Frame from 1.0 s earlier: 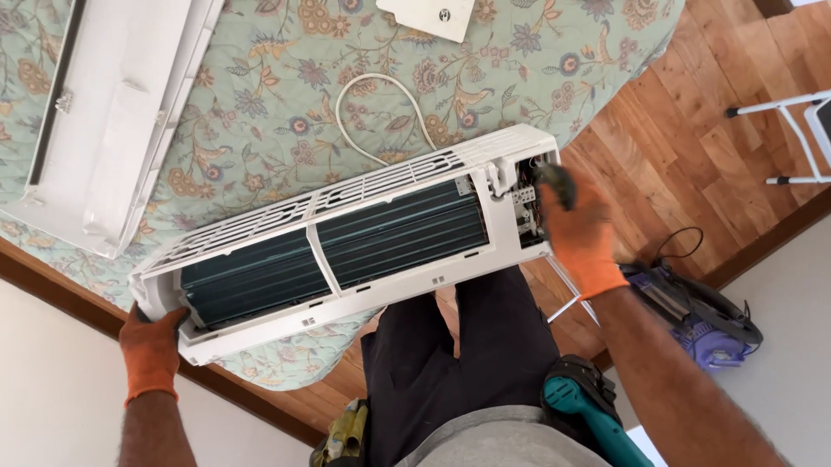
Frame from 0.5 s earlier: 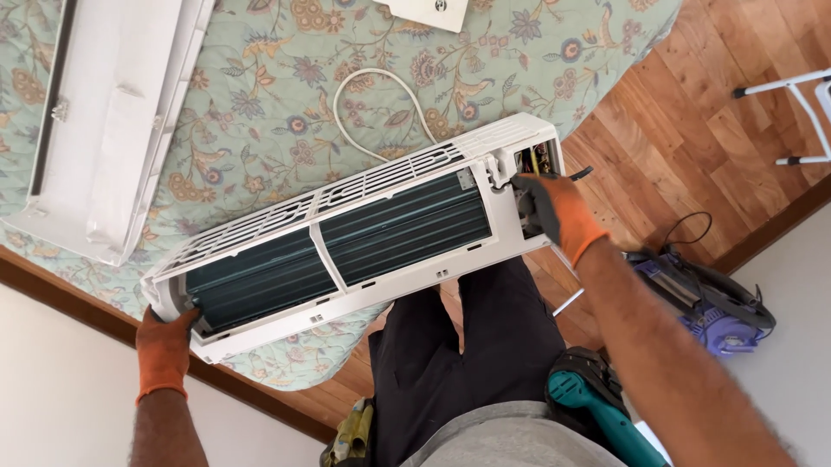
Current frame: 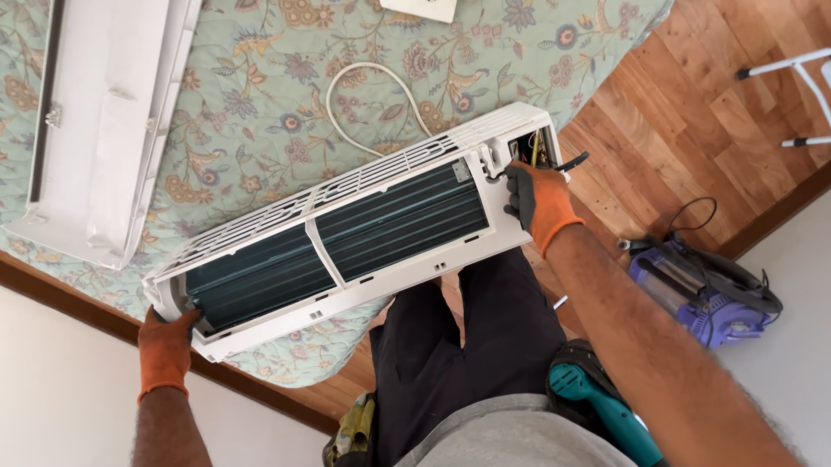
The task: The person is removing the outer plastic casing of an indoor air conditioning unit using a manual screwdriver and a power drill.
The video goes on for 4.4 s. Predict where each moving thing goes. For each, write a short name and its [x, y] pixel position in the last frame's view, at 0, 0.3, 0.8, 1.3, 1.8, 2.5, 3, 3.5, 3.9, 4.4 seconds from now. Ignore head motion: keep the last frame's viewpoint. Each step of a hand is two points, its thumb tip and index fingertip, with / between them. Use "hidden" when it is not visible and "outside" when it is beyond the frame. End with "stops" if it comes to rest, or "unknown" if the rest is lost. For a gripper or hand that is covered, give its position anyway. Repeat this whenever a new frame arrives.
left hand: [198, 311]/[178, 305] [198, 312]/[179, 304] [198, 312]/[178, 303] [198, 311]/[180, 301] [198, 311]/[180, 304] [198, 310]/[179, 301] [196, 299]/[147, 291] [473, 198]/[468, 150] [481, 197]/[468, 145] [484, 196]/[470, 146]
right hand: [508, 165]/[514, 176] [518, 165]/[517, 171] [513, 169]/[517, 175] [520, 172]/[525, 188] [512, 177]/[513, 179] [519, 176]/[513, 167] [514, 174]/[523, 145] [512, 158]/[510, 139] [512, 158]/[512, 140] [515, 167]/[526, 160]

